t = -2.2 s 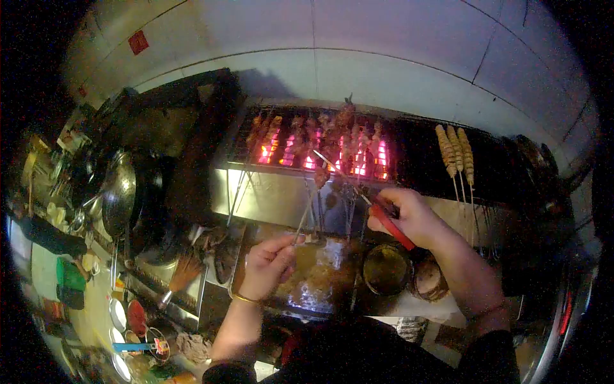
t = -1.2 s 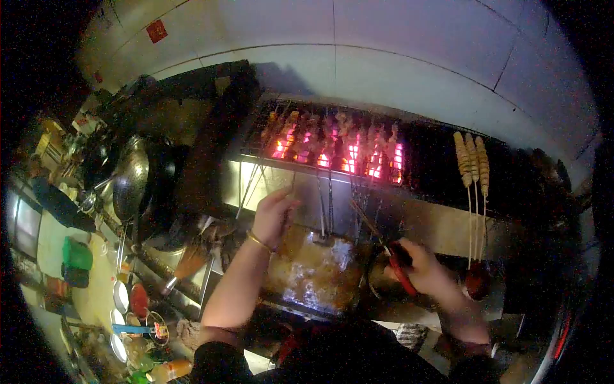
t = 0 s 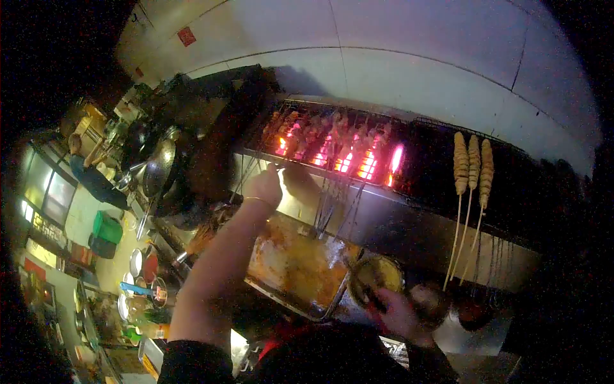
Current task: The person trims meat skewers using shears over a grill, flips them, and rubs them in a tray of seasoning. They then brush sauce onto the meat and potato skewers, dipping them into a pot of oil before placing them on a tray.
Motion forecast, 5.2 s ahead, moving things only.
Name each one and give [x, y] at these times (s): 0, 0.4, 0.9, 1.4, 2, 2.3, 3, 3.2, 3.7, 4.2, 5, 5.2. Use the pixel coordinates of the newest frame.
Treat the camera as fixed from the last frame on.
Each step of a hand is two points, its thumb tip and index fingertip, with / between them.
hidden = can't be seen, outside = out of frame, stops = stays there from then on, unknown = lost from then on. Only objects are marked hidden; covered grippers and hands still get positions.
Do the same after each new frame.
red-handled shears: [369, 293] [370, 302] [368, 317] [354, 316] [360, 316] [362, 318] [407, 357] [426, 361] [439, 333] stops
left hand: [272, 179]/[270, 171] [287, 179]/[300, 178] [282, 185]/[293, 184] [283, 185]/[287, 178] [285, 184]/[290, 183] [287, 182]/[293, 182] [266, 201]/[287, 201] [278, 240]/[284, 245] [345, 218]/[319, 174] [329, 205]/[320, 188] [342, 194]/[356, 195] [343, 202]/[349, 197]
right hand: [366, 310]/[372, 298] [365, 314]/[365, 312] [339, 314]/[352, 299] [323, 315]/[336, 296] [340, 317]/[351, 309] [346, 315]/[352, 310] [408, 355]/[414, 353] [427, 368]/[432, 369] [421, 345]/[423, 340] [410, 343]/[412, 335] [406, 335]/[406, 321] [395, 338]/[399, 326]

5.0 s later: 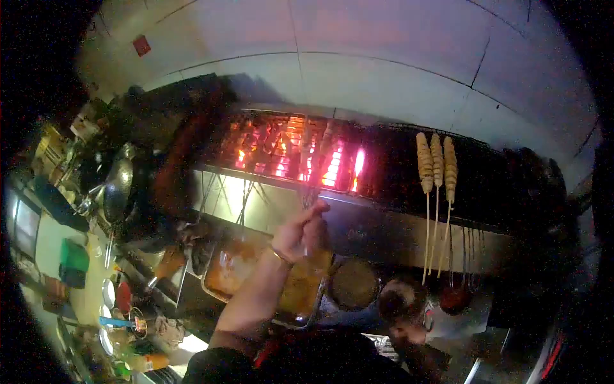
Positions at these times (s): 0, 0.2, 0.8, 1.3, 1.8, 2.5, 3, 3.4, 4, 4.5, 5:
left hand: [312, 206]/[326, 205] [313, 213]/[318, 207] [308, 217]/[315, 211] [240, 226]/[233, 210] [238, 205]/[240, 197] [243, 203]/[256, 198] [240, 244]/[250, 243] [257, 283]/[267, 281] [227, 305]/[231, 302] [250, 294]/[262, 287] [323, 229]/[310, 187]
right hand: [392, 329]/[390, 316] [383, 334]/[384, 322] [375, 331]/[375, 325] [372, 321]/[371, 320] [377, 321]/[377, 326] [358, 336]/[361, 333] [358, 335]/[361, 333] [345, 334]/[348, 331] [320, 332]/[325, 329] [348, 336]/[350, 333] [371, 336]/[372, 333]

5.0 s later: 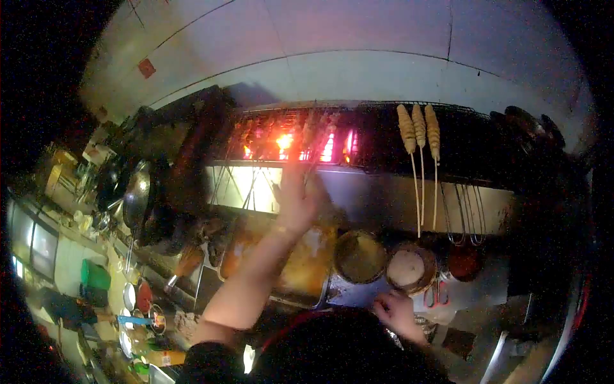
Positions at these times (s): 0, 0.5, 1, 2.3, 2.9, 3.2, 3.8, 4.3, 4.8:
small bunch of meat skewers: [266, 134] [266, 134] [266, 134] [266, 134] [266, 134] [266, 134] [249, 133] [271, 136] [270, 136]
left hand: [315, 191]/[298, 155] [296, 187]/[285, 181] [298, 182]/[310, 177] [278, 197]/[286, 198] [234, 195]/[232, 178] [261, 186]/[249, 162] [238, 179]/[243, 167] [258, 177]/[269, 174] [257, 183]/[265, 174]
right hand: [379, 304]/[380, 301] [381, 298]/[383, 295] [363, 290]/[366, 284] [309, 198]/[311, 199] [362, 264]/[360, 262] [373, 283]/[371, 281] [372, 295]/[374, 289] [364, 295]/[368, 291] [347, 294]/[351, 288]

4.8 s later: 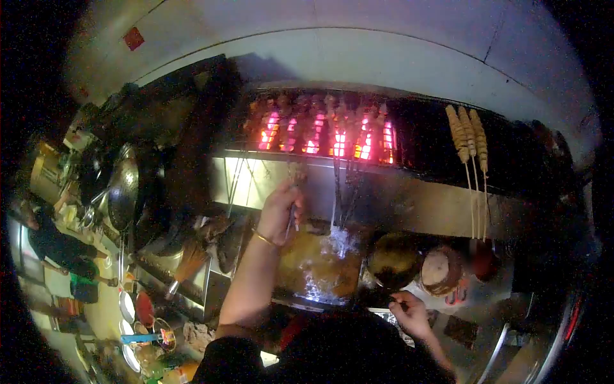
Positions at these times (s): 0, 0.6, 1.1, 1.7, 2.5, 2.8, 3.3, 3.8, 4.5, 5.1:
small bunch of meat skewers: [298, 122] [299, 124] [292, 124] [292, 124] [292, 124] [292, 124] [292, 124] [292, 124] [296, 124] [270, 119]
large bunch of meat skewers: [351, 125] [351, 125] [351, 125] [351, 125] [350, 106] [357, 124] stops
left hand: [300, 190]/[306, 175] [282, 206]/[301, 204] [348, 278]/[350, 265] [365, 204]/[355, 163] [374, 196]/[374, 182] [370, 192]/[385, 179] [360, 199]/[363, 189] [276, 247]/[285, 243] [302, 181]/[310, 182] [289, 220]/[296, 224]
right hand: [393, 305]/[395, 298] [389, 308]/[392, 299] [399, 304]/[399, 296] [434, 290]/[430, 281] [428, 289]/[424, 282] [417, 292]/[411, 286] [394, 299]/[392, 286] [383, 302]/[381, 287] [391, 311]/[389, 299] [380, 312]/[374, 301]

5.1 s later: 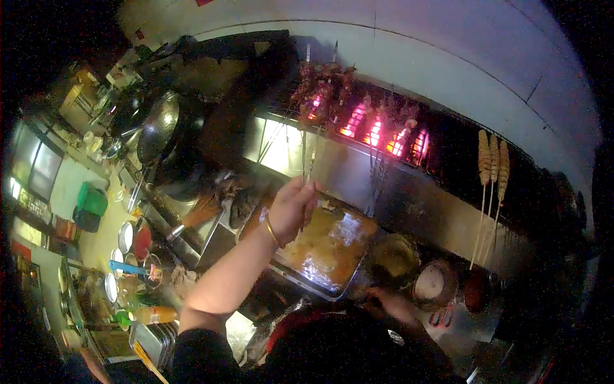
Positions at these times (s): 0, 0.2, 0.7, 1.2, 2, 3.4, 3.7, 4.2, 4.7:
red-handled shears: [443, 314] [443, 314] [443, 314] [438, 321] [397, 210] [382, 198] [381, 195] [374, 192] [391, 215]
small bunch of meat skewers: [319, 94] [322, 98] [338, 117] [345, 108] [329, 103] stops
single meat skewer: hidden hidden hidden hidden [349, 115] [336, 123] [347, 132] [342, 126] [352, 111]
left hand: [312, 182]/[317, 188] [314, 184]/[319, 191] [315, 150]/[322, 146] [317, 151]/[316, 147] [286, 199]/[292, 187] [285, 206]/[297, 198] [284, 212]/[297, 207] [287, 208]/[300, 206] [299, 157]/[307, 154]
right hand: [367, 306]/[365, 294] [362, 304]/[360, 295] [425, 332]/[426, 327] [434, 326]/[442, 322] [387, 220]/[397, 199] [372, 208]/[381, 194] [370, 207]/[377, 195] [366, 205]/[374, 198] [384, 228]/[396, 217]

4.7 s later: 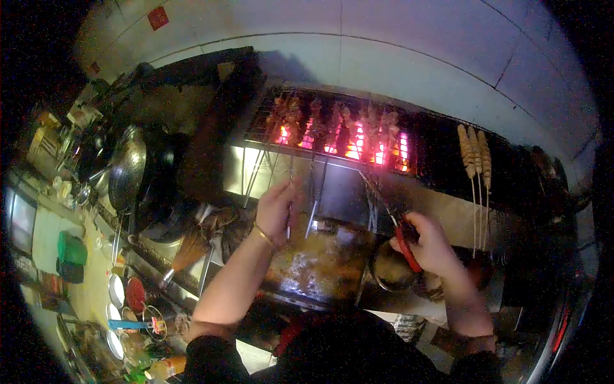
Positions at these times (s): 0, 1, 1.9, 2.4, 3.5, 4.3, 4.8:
red-handled shears: [396, 228] [425, 287] [411, 215] [392, 207] [405, 202] [449, 221] [444, 264]
small bunch of meat skewers: [315, 125] [324, 122] [349, 109] [352, 118] [351, 119] [364, 125] [324, 117]
left hand: [295, 187]/[300, 181] [316, 181]/[317, 173] [308, 201]/[315, 204] [303, 215]/[312, 215] [301, 212]/[309, 215] [307, 233]/[312, 236] [310, 177]/[313, 175]
right hand: [395, 242]/[403, 229] [420, 295]/[420, 292] [404, 237]/[407, 222] [387, 230]/[388, 214] [417, 206]/[392, 229] [465, 239]/[420, 261] [434, 286]/[430, 281]

